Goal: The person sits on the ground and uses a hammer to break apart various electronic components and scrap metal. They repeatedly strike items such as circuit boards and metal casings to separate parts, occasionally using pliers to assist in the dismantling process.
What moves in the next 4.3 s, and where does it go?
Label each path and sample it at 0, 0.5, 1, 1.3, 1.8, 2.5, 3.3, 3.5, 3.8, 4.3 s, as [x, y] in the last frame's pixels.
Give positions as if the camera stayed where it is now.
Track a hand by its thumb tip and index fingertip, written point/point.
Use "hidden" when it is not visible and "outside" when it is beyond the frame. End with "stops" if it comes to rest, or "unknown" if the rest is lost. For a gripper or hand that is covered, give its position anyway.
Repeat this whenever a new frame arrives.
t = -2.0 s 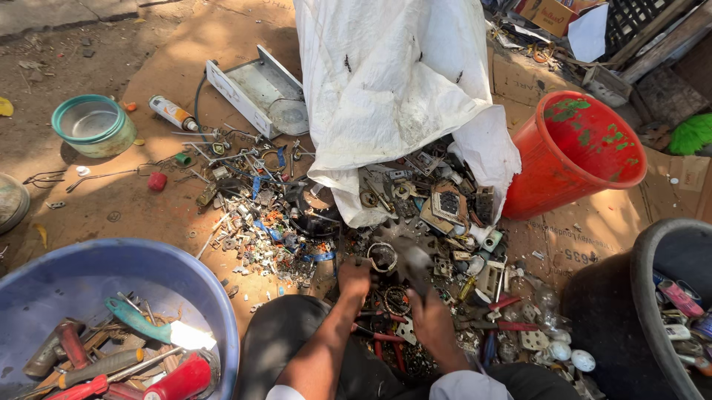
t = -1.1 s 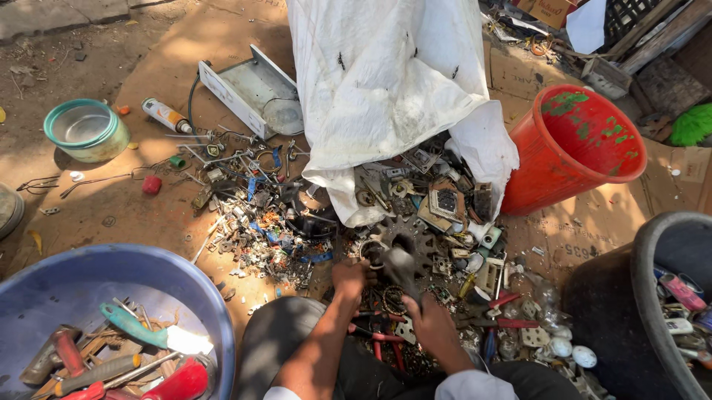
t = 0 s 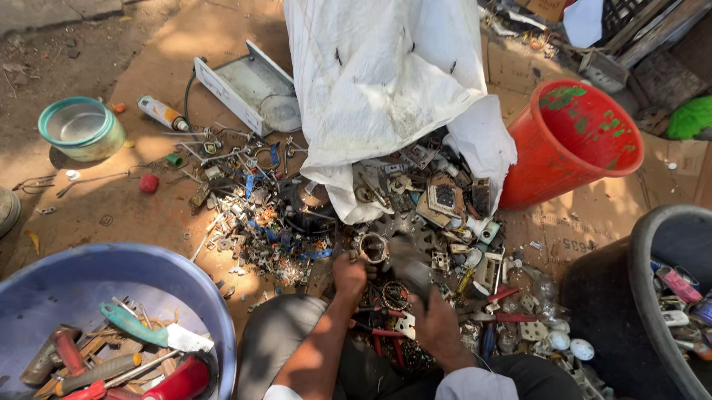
hammer: [413, 272] [464, 267] [404, 262] [422, 256] [416, 262] [430, 257] [447, 253] [450, 280] [427, 251] [402, 257]
whitish ring-shaped part: [373, 248] [384, 262] [378, 259] [382, 260] [386, 264] [384, 259] [382, 261] stops
left hand: [365, 256]/[365, 253] [369, 261]/[366, 254] [369, 259]/[361, 268] [380, 265]/[384, 273] [376, 265]/[378, 273] [376, 270]/[370, 273] [374, 261]/[378, 270] [373, 263]/[377, 270] [374, 263]/[368, 278] [373, 264]/[367, 266]
right hand: [414, 295]/[418, 292] [450, 296]/[440, 298] [407, 284]/[412, 299] [421, 287]/[415, 303] [414, 284]/[418, 295] [425, 284]/[425, 300] [439, 286]/[434, 291] [426, 291]/[425, 288] [427, 275]/[434, 293] [408, 279]/[423, 283]

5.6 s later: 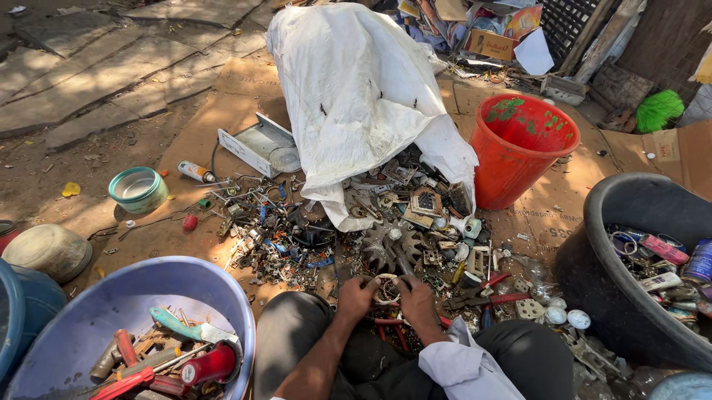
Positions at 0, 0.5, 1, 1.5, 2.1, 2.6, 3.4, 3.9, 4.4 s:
hammer: [400, 254] [398, 254] [396, 252] [396, 254] [397, 253] [379, 252] [413, 262] [411, 254] [411, 254]
whitish ring-shaped part: [386, 289] [375, 288] [373, 284] [372, 277] [360, 254] [360, 251] [364, 250] [400, 262] [432, 266]
left hand: [378, 280]/[374, 283] [365, 283]/[365, 285] [367, 272]/[366, 267] [363, 267]/[362, 270] [352, 261]/[357, 261] [355, 256]/[362, 260] [355, 257]/[355, 256] [376, 270]/[374, 266] [376, 279]/[370, 273]
right hand: [395, 283]/[399, 281] [384, 279]/[393, 278] [383, 282]/[384, 279] [396, 276]/[400, 269] [396, 285]/[403, 292] [386, 270]/[400, 278] [413, 269]/[410, 284] [405, 274]/[409, 266] [440, 277]/[446, 268]

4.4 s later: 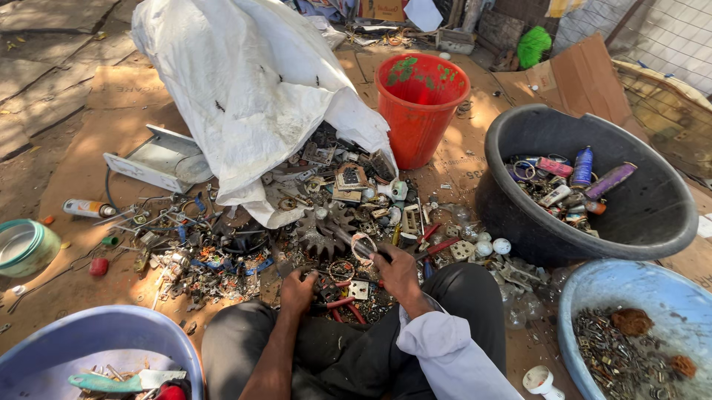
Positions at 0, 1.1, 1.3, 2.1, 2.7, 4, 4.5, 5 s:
hammer: [344, 234] [344, 234] [344, 234] [344, 234] [344, 234] [338, 239] [331, 244] [338, 241]
beige square electrical box: hidden hidden hidden [331, 190] [344, 183] [297, 244] [304, 245] [307, 243]
brown block with dark panel: [350, 177] [350, 177] [350, 177] [303, 170] [295, 169] stops
left hand: [316, 273]/[310, 268] [304, 269]/[304, 272] [305, 262]/[301, 260] [304, 262]/[300, 261] [301, 256]/[298, 256] [302, 254]/[283, 246] [307, 261]/[293, 253] [306, 264]/[290, 252]
right hand: [374, 255]/[378, 246] [375, 217]/[380, 210] [368, 216]/[366, 198] [333, 197]/[335, 175] [361, 171]/[350, 180] [345, 273]/[353, 277] [339, 271]/[357, 281] [341, 261]/[354, 266]

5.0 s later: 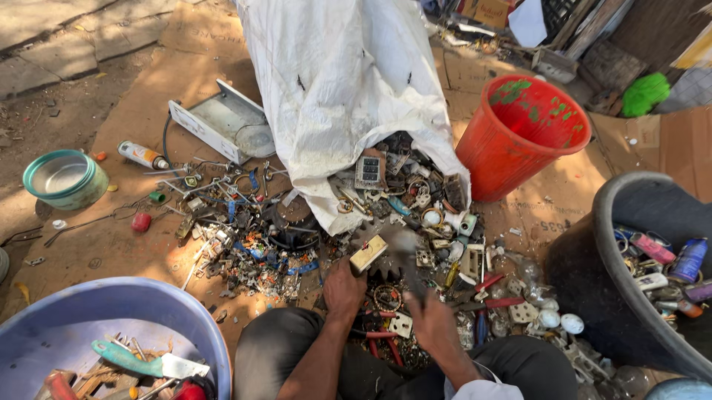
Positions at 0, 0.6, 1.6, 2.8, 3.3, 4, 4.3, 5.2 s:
hammer: [408, 264] [384, 272] [392, 263] [405, 282] [432, 279] stops
beige square electrical box: [368, 253] [358, 259] [360, 256] [367, 264] [417, 297] [429, 363] [403, 353] [359, 308]
left hand: [363, 275]/[348, 258] [359, 277]/[346, 264] [363, 268]/[352, 256] [352, 256]/[357, 250] [377, 280]/[375, 269] [387, 300]/[382, 299] [378, 282]/[360, 304] [320, 260]/[322, 273]
right hand: [411, 290]/[418, 295] [394, 309]/[402, 322] [397, 296]/[404, 312] [418, 292]/[403, 317] [409, 286]/[423, 282] [384, 325]/[390, 286] [381, 332]/[380, 286] [394, 302]/[399, 267]

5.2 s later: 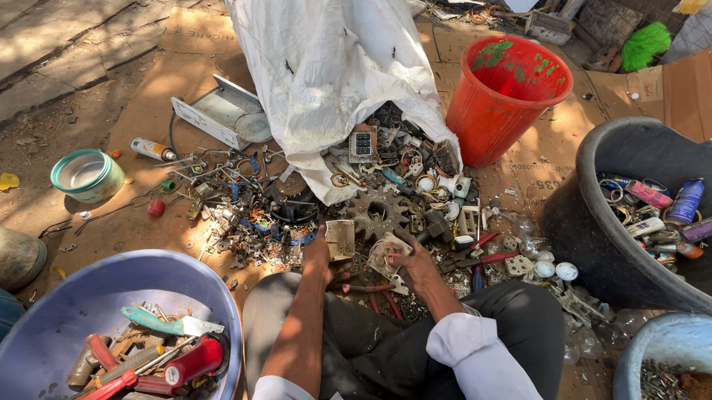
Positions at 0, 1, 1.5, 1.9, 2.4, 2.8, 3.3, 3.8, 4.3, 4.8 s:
beige square electrical box: [339, 239] [394, 266] [394, 266] [394, 266] [394, 266] [394, 266] [406, 256] [353, 268] [356, 262] [386, 262]
beige cover plate: [388, 254] [514, 275] hidden hidden hidden hidden hidden hidden hidden hidden
left hand: [321, 226]/[325, 241] [367, 240]/[354, 246] [350, 229]/[345, 218] [297, 243]/[294, 241] [311, 245]/[301, 249] [311, 236]/[303, 234] [322, 244]/[323, 243] [332, 236]/[352, 235] [336, 236]/[357, 231] [373, 254]/[376, 239]
right hand: [391, 261]/[396, 231] [537, 275]/[545, 262] [507, 367]/[506, 346] [399, 288]/[397, 274] [350, 304]/[355, 270] [366, 313]/[364, 299] [417, 253]/[416, 249] [376, 303]/[365, 295] [408, 280]/[404, 274] [375, 285]/[384, 266]

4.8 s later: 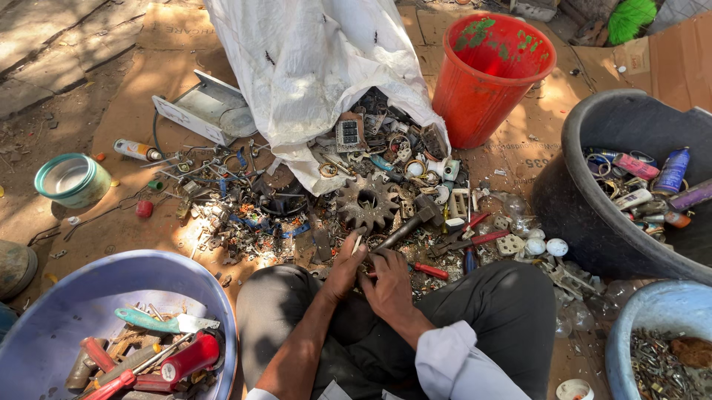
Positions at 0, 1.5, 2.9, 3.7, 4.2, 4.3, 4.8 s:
hammer: [413, 222] [413, 222] [393, 194] [362, 179] [365, 167] [362, 185] [375, 193]
beige square electrical box: [360, 249] [352, 247] [321, 188] [314, 184] [314, 186] stops
left hand: [361, 244]/[364, 229] [338, 230]/[362, 228] [333, 216]/[337, 227] stops
right hand: [363, 274]/[371, 255] [365, 265]/[370, 253] [388, 220]/[394, 215] [367, 202]/[381, 181] [369, 195]/[385, 174] [369, 208]/[384, 198] [379, 217]/[388, 216]

